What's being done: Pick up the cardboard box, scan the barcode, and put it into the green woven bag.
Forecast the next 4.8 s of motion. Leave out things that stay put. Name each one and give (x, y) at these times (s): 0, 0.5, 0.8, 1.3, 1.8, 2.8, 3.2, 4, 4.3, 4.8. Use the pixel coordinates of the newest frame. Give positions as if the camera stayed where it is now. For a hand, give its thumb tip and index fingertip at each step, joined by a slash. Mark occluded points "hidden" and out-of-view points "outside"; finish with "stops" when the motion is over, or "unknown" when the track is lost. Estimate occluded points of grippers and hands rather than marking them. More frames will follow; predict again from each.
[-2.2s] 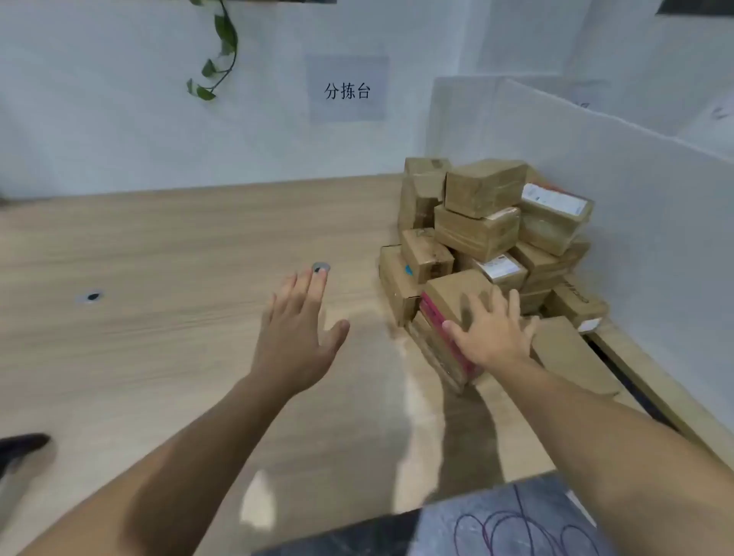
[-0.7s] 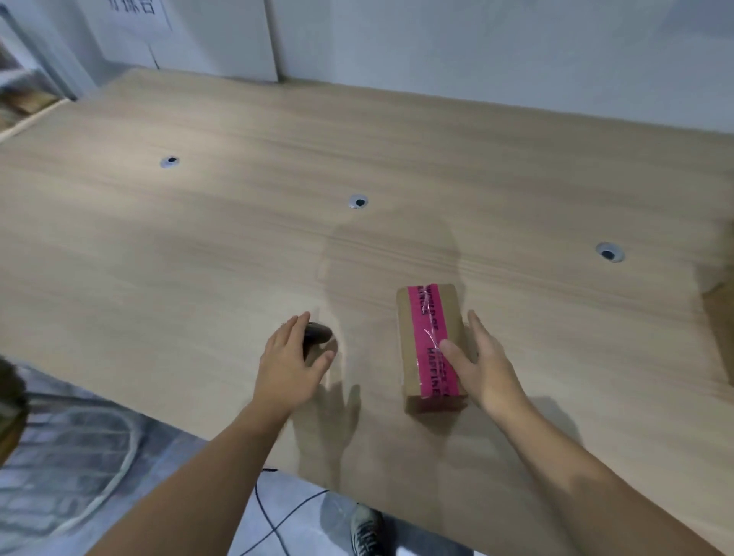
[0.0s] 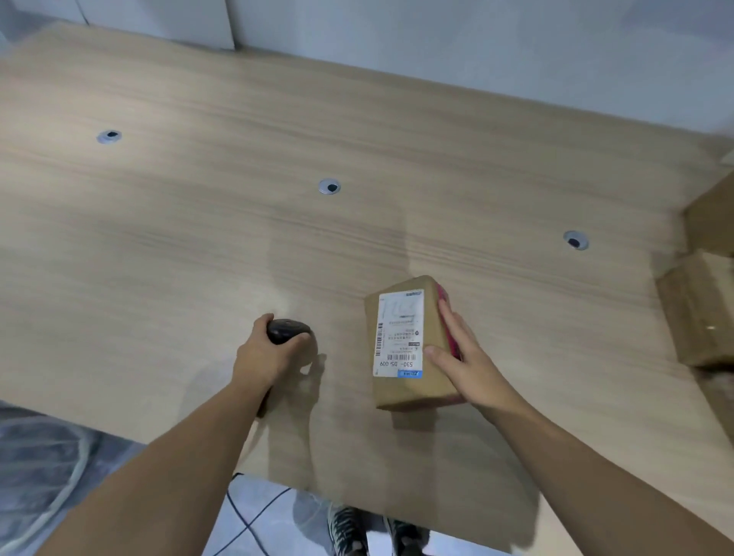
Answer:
cardboard box with pink tape: (411, 343) (426, 344) (449, 297) (601, 155) (626, 155) (298, 228) outside hidden outside outside
black corded barcode scanner: (287, 332) (334, 322) (361, 311) (475, 232) (515, 220) (145, 358) outside hidden hidden hidden
left hand: (305, 334)/(272, 313) (359, 344)/(330, 302) (387, 338)/(358, 287) (523, 263)/(475, 198) (558, 253)/(526, 186) (197, 394)/(90, 327) unknown
right hand: (425, 348)/(440, 295) (426, 364)/(451, 303) (446, 323)/(483, 262) (538, 200)/(605, 126) (555, 201)/(636, 122) (300, 252)/(319, 161) outside outside outside outside

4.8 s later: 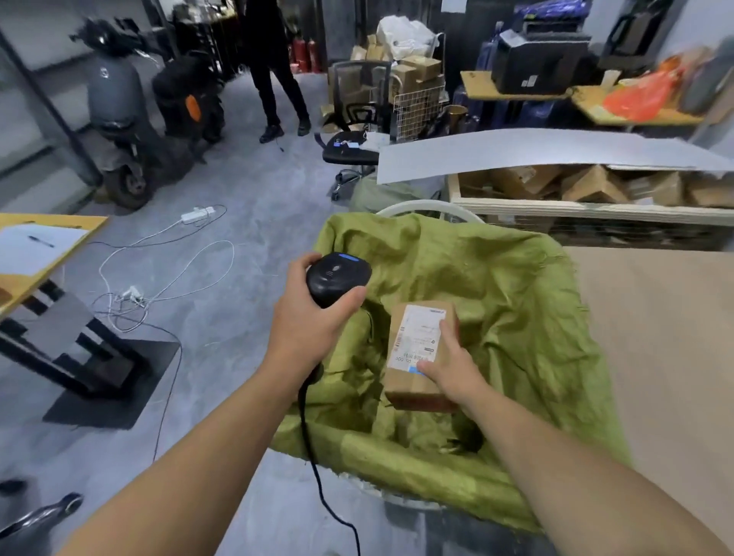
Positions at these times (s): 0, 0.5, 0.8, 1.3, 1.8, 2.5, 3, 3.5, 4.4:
cardboard box with pink tape: (420, 353) (394, 360) (388, 353) (394, 351) (394, 353) (399, 340) (387, 366) (387, 366) hidden
black corded barcode scanner: (337, 279) (356, 304) (355, 314) (353, 314) (359, 314) (361, 295) (367, 296) (644, 452) hidden
left hand: (360, 293)/(326, 260) (372, 313)/(350, 290) (369, 323)/(348, 301) (371, 318)/(345, 304) (375, 319)/(351, 305) (380, 301)/(353, 282) (385, 311)/(361, 274) (689, 526)/(652, 406) unknown
right hand: (415, 366)/(440, 318) (391, 370)/(408, 338) (388, 360)/(405, 333) (394, 358)/(409, 332) (394, 358)/(411, 334) (410, 337)/(420, 326) (485, 314)/(507, 282) outside unknown

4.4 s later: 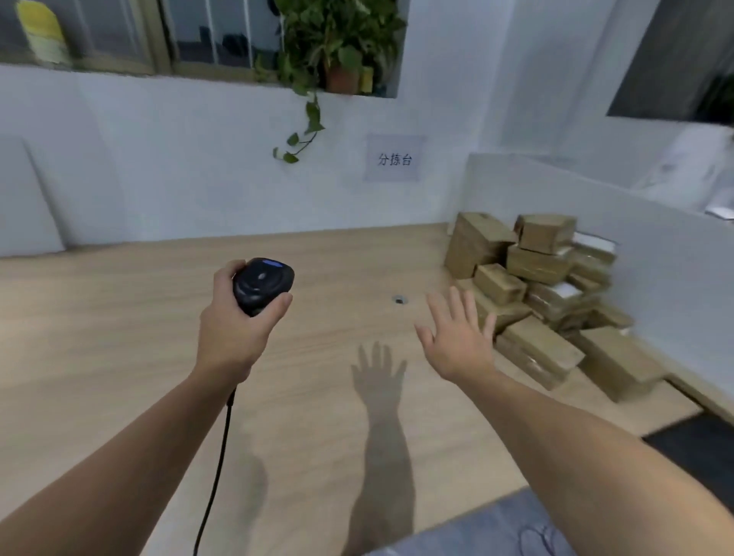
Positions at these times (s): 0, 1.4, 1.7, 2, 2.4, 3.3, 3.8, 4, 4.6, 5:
cardboard box with handwritten number on label: (539, 351) (553, 328) (543, 330) (537, 332) (532, 325) (512, 348) (491, 311) (479, 298) (426, 353) (341, 404)
black corded barcode scanner: (263, 284) (495, 304) (489, 314) (475, 326) (471, 321) (481, 331) (482, 332) (469, 342) (420, 442) outside
left hand: (285, 294)/(250, 263) (507, 314)/(488, 295) (502, 321)/(479, 304) (486, 332)/(463, 315) (484, 327)/(460, 311) (493, 338)/(471, 319) (503, 343)/(467, 321) (489, 356)/(456, 329) (447, 462)/(404, 409) outside/(269, 533)
right hand: (422, 320)/(430, 292) (537, 355)/(536, 327) (527, 347)/(524, 329) (528, 349)/(518, 332) (499, 350)/(496, 321) (502, 362)/(495, 335) (474, 322)/(455, 293) (463, 307)/(441, 277) (410, 351)/(379, 320) (335, 396)/(305, 351)

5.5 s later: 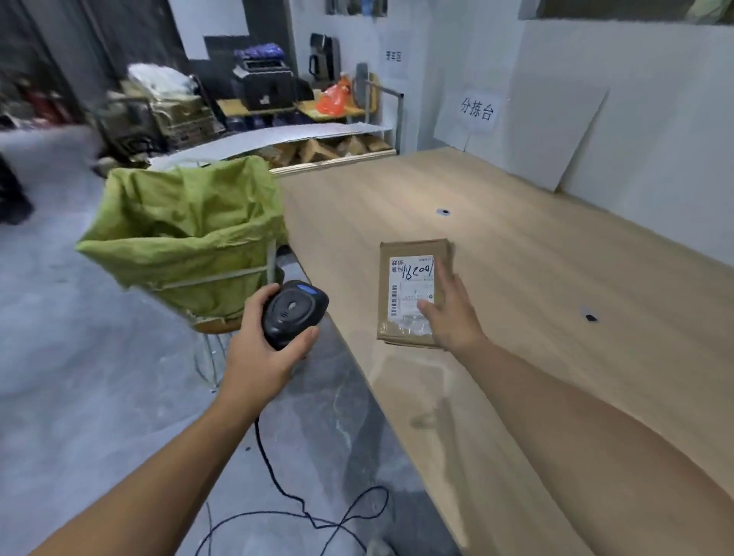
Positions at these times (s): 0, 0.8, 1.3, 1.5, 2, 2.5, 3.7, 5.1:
cardboard box with handwritten number on label: (414, 292) (230, 207) (208, 191) (213, 196) (226, 224) (232, 248) (231, 245) hidden
black corded barcode scanner: (294, 313) (108, 220) (71, 185) (86, 171) (147, 167) (171, 210) (164, 204) (360, 164)
left hand: (320, 332)/(287, 289) (140, 226)/(87, 206) (96, 194)/(54, 175) (109, 177)/(71, 163) (161, 168)/(138, 161) (183, 211)/(164, 207) (175, 205)/(156, 201) (365, 174)/(358, 149)
right hand: (425, 300)/(436, 251) (236, 210)/(243, 171) (213, 194)/(217, 155) (217, 198)/(220, 165) (228, 223)/(229, 206) (234, 247)/(238, 235) (224, 239)/(234, 237) (457, 212)/(490, 191)

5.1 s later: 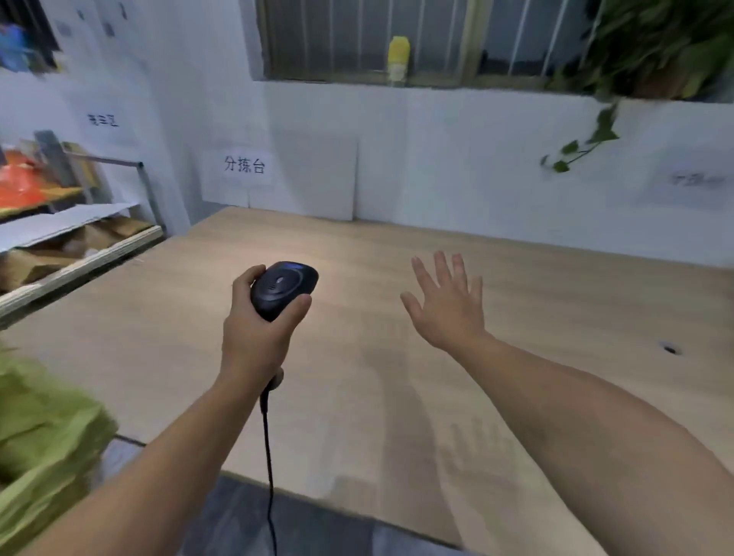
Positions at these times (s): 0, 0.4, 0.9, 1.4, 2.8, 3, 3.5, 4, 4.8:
black corded barcode scanner: (283, 288) (531, 273) (720, 318) outside outside outside outside outside outside
left hand: (302, 298)/(266, 269) (547, 280)/(517, 251) outside/(710, 294) outside outside outside outside outside outside
right hand: (406, 290)/(418, 256) (666, 338)/(685, 305) outside outside outside outside outside outside outside

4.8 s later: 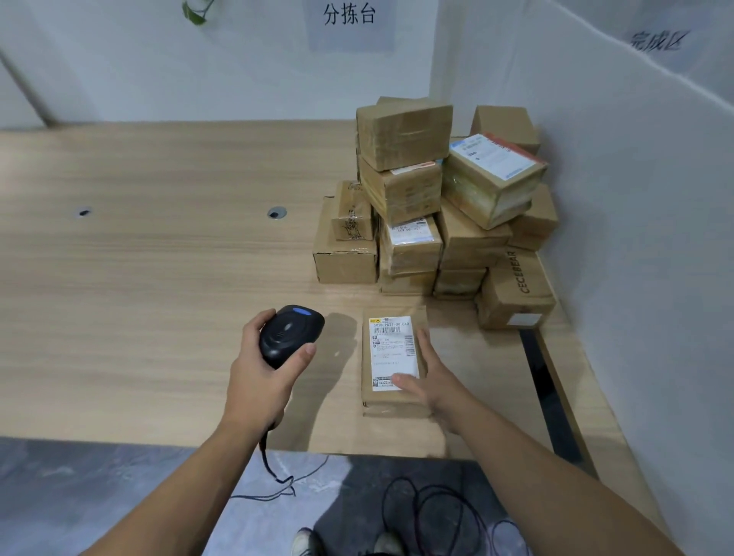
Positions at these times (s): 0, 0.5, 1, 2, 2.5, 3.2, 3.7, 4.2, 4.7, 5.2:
cardboard box with yellow-marked label: (395, 359) (398, 307) (368, 303) (178, 349) (97, 377) outside outside outside outside outside
black corded barcode scanner: (290, 334) (300, 324) (258, 354) outside outside outside hidden hidden hidden outside
left hand: (310, 349)/(277, 314) (321, 340)/(291, 301) (272, 370)/(249, 330) outside outside outside unknown
right hand: (396, 381)/(419, 329) (394, 345)/(420, 280) (363, 339)/(393, 284) (184, 386)/(150, 314) (94, 412)/(43, 345) outside outside outside outside outside

